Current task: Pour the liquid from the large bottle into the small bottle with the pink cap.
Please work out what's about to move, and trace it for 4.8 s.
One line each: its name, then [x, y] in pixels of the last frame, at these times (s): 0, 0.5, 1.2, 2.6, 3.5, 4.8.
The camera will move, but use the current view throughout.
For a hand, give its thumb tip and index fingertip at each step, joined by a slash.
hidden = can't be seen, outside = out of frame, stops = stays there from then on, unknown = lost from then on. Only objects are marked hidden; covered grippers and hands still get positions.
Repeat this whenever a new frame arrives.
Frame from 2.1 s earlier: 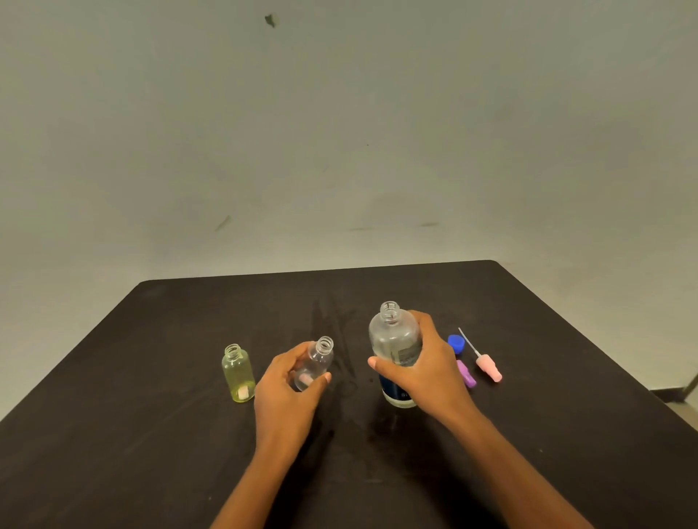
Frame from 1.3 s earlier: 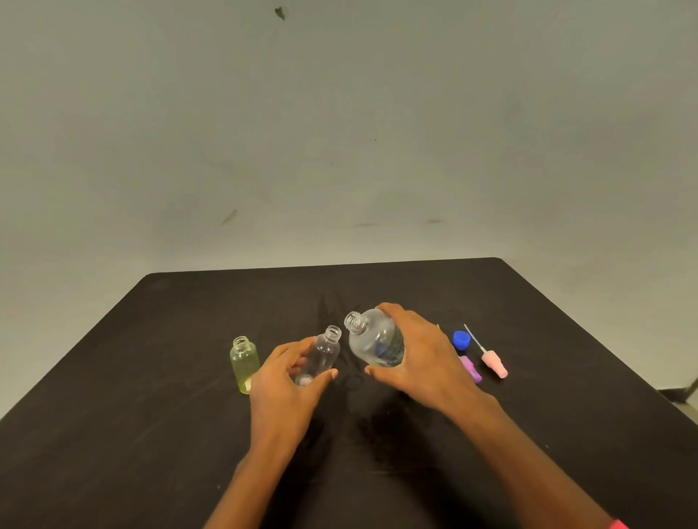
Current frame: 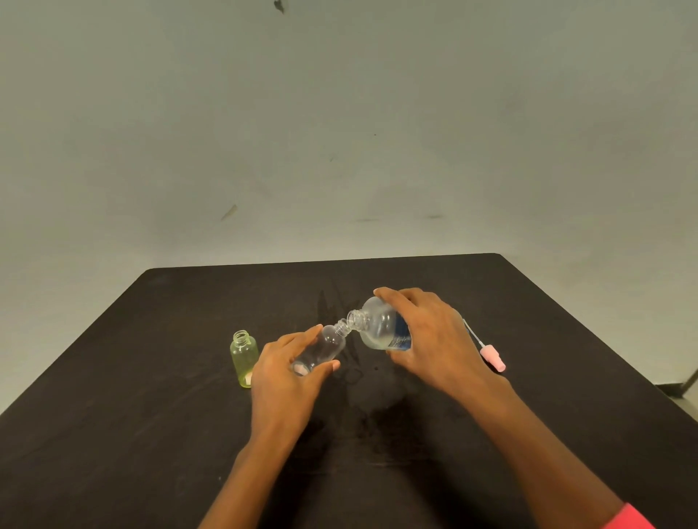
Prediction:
large clear bottle with blue label: [399, 325] [406, 324] [409, 321] [410, 315] stops
right hand: [385, 348]/[377, 288] [390, 346]/[377, 288] [393, 345]/[376, 286] [399, 339]/[375, 283] [395, 335]/[373, 279] [396, 333]/[371, 278]

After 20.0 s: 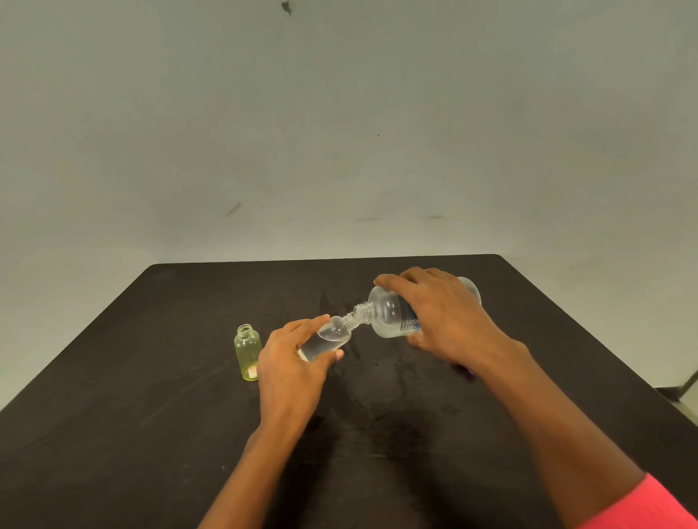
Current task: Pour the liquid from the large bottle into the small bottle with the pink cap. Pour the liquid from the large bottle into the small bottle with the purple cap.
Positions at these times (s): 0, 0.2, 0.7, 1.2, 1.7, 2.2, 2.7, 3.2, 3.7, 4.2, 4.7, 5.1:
large clear bottle with blue label: [417, 307] [418, 307] [418, 306] [417, 306] [416, 308] [413, 312] [399, 324] [394, 335] [402, 330] stops
small clear bottle: [327, 338] [327, 338] [327, 338] [327, 338] [326, 340] [324, 342] [327, 339] [321, 344] [318, 336] [313, 320] stops
left hand: [341, 353]/[331, 315] [341, 352]/[332, 314] [341, 353]/[331, 314] [340, 353]/[330, 315] [339, 353]/[329, 316] [338, 356]/[328, 318] [343, 354]/[331, 319] [337, 357]/[323, 336] [332, 347]/[316, 330] [326, 329]/[308, 314] [339, 329]/[283, 298] [281, 337]/[211, 303]
right hand: [403, 324]/[374, 274] [404, 326]/[374, 274] [404, 325]/[374, 274] [402, 323]/[373, 273] [402, 326]/[371, 275] [400, 328]/[370, 278] [385, 350]/[373, 290] [375, 347]/[393, 299] [378, 335]/[410, 294] stops

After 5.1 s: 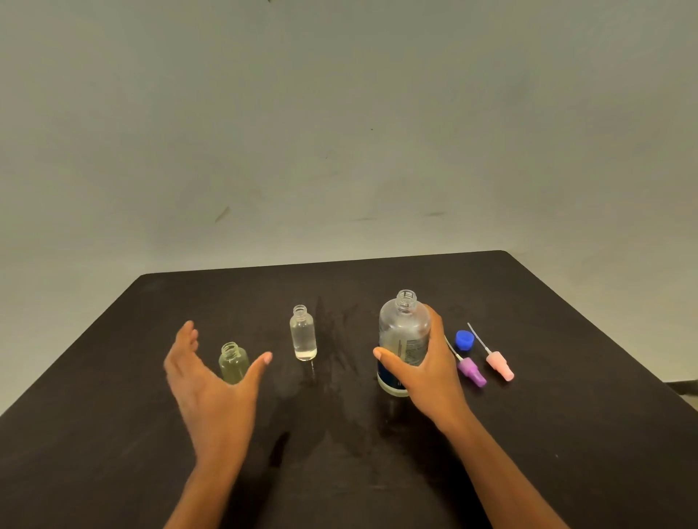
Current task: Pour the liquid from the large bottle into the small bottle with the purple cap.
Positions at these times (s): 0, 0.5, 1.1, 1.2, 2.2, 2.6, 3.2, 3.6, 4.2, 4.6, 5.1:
large clear bottle with blue label: [402, 344] [404, 343] [408, 322] [406, 315] [414, 309] [417, 308] [417, 305] [416, 303] stops
small yellow-green bottle: [234, 369] [247, 363] [313, 355] [318, 356] [323, 360] [322, 360] [323, 359] stops
left hand: [269, 355]/[190, 322] [267, 361]/[240, 344] [337, 366]/[309, 329] [343, 368]/[315, 329] [354, 371]/[327, 333] [354, 373]/[328, 331] [353, 372]/[329, 328] [351, 371]/[326, 327] [351, 369]/[326, 325] stops
right hand: [377, 352]/[411, 303] [377, 352]/[412, 303] [383, 340]/[404, 281] [379, 341]/[394, 275] [397, 340]/[385, 275] [401, 337]/[385, 275] [403, 334]/[384, 273] [407, 331]/[382, 272] stops

